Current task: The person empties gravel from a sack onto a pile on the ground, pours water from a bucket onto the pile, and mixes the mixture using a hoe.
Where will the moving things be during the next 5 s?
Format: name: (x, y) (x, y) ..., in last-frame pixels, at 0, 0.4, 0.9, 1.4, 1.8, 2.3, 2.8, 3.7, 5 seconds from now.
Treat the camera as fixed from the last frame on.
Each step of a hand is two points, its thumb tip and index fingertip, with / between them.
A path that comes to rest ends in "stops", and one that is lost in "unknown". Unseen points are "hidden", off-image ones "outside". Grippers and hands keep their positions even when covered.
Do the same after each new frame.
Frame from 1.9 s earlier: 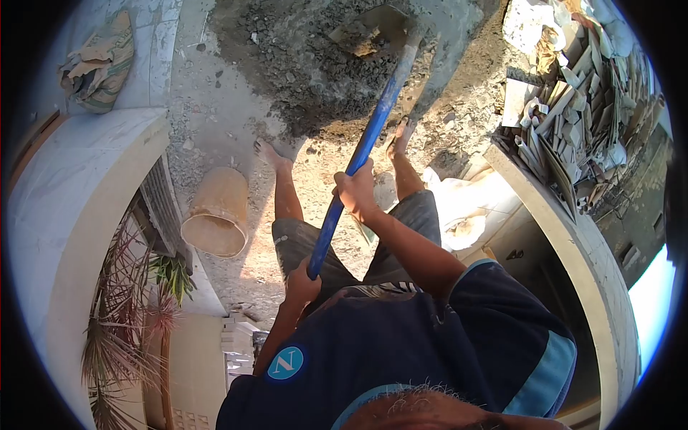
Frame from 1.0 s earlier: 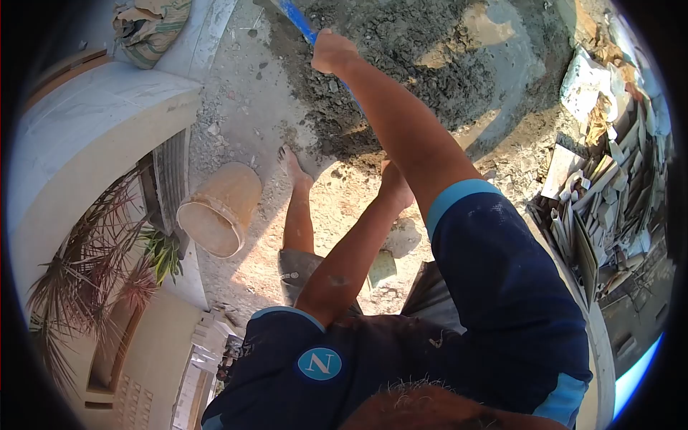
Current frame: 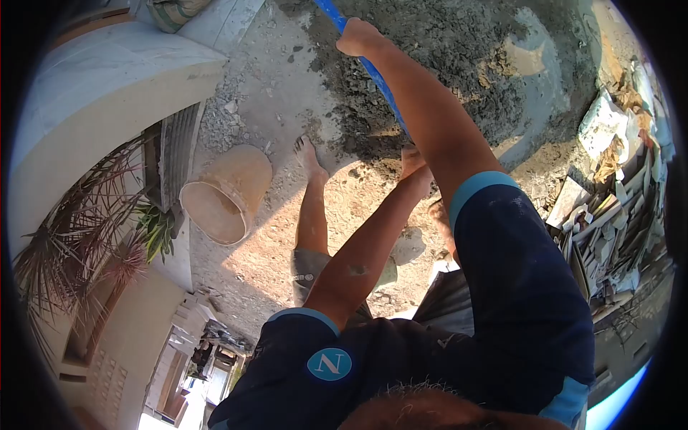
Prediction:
hoe with a blue handle: (340, 21) (409, 90) (477, 160) (479, 172) (502, 107) (490, 55) (483, 114) (444, 145) (475, 149)
left hand: (443, 145)/(438, 147) (503, 261)/(498, 254) (380, 311)/(380, 302) (363, 316)/(363, 308) (425, 259)/(423, 250) (457, 186)/(452, 174) (419, 263)/(411, 247) (422, 288)/(418, 283) (401, 285)/(395, 274)
right hand: (345, 45)/(354, 27) (408, 113)/(417, 96) (437, 207)/(453, 194) (488, 138)/(496, 142) (489, 107)/(499, 110) (472, 68)/(484, 70) (446, 159)/(454, 150) (423, 197)/(429, 192) (433, 212)/(440, 203)

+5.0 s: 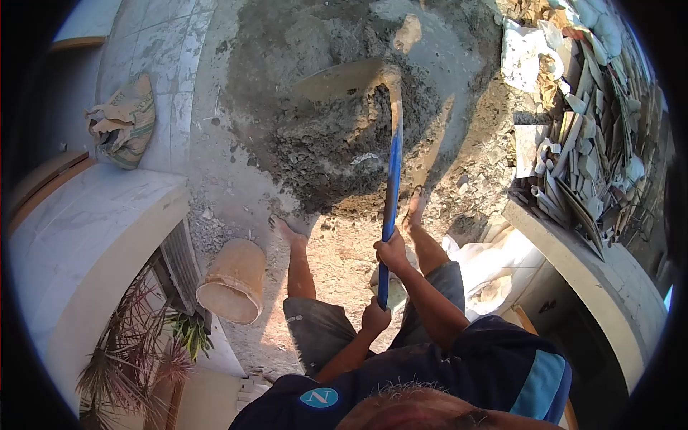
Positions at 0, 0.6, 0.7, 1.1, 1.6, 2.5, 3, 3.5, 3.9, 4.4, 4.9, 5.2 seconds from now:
hoe with a blue handle: (394, 167) (394, 105) (391, 139) (369, 206) (379, 201) (410, 105) (382, 164) (431, 73) (345, 151) (349, 218) (426, 169) (477, 132)
left hand: (386, 304)/(379, 297) (384, 190)/(381, 187) (378, 227)/(376, 223) (333, 319)/(328, 311) (322, 370)/(316, 362) (335, 215)/(330, 207) (295, 310)/(294, 300) (413, 140)/(409, 136) (291, 272)/(288, 264) (223, 350)/(219, 342) (323, 254)/(321, 248) (396, 191)/(397, 186)
right hand: (377, 239)/(382, 228) (385, 122)/(395, 120) (381, 156)/(391, 151) (362, 188)/(366, 188) (356, 204)/(371, 195) (392, 108)/(397, 112) (344, 191)/(361, 186) (427, 54)/(433, 56) (347, 132)/(348, 136) (293, 232)/(317, 226) (417, 158)/(423, 160) (469, 125)/(470, 129)

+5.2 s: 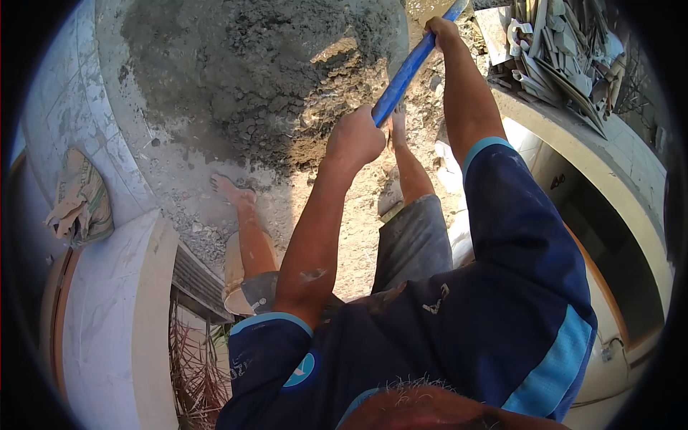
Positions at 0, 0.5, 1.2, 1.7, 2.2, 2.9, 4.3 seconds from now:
hoe with a blue handle: (439, 32) (296, 146) (256, 21) (293, 187) (342, 136) (366, 86) (313, 99)
left hand: (367, 135)/(366, 127) (264, 307)/(259, 296) (307, 157)/(299, 152) (297, 361)/(290, 362) (259, 326)/(250, 311) (283, 216)/(273, 199) (346, 269)/(339, 267)
right hand: (424, 25)/(426, 28) (286, 133)/(300, 125) (246, 17)/(263, 2) (272, 239)/(291, 215) (311, 147)/(322, 145) (363, 64)/(367, 73) (302, 105)/(318, 95)

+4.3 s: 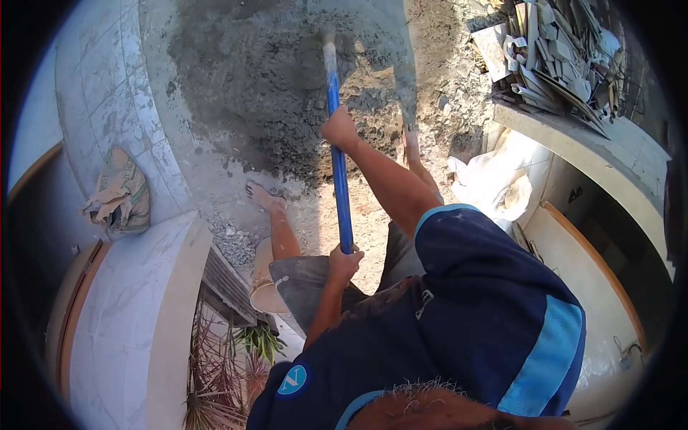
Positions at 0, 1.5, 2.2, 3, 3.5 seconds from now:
hoe with a blue handle: (335, 116) (354, 54) (321, 69) (312, 230) (346, 167)
left hand: (361, 252)/(355, 252) (376, 173)/(372, 170) (351, 188)/(348, 186) (252, 340)/(251, 333) (311, 263)/(299, 252)
right hand: (327, 121)/(340, 113) (347, 68)/(358, 56) (315, 73)/(330, 68) (288, 231)/(301, 228) (339, 137)/(338, 140)

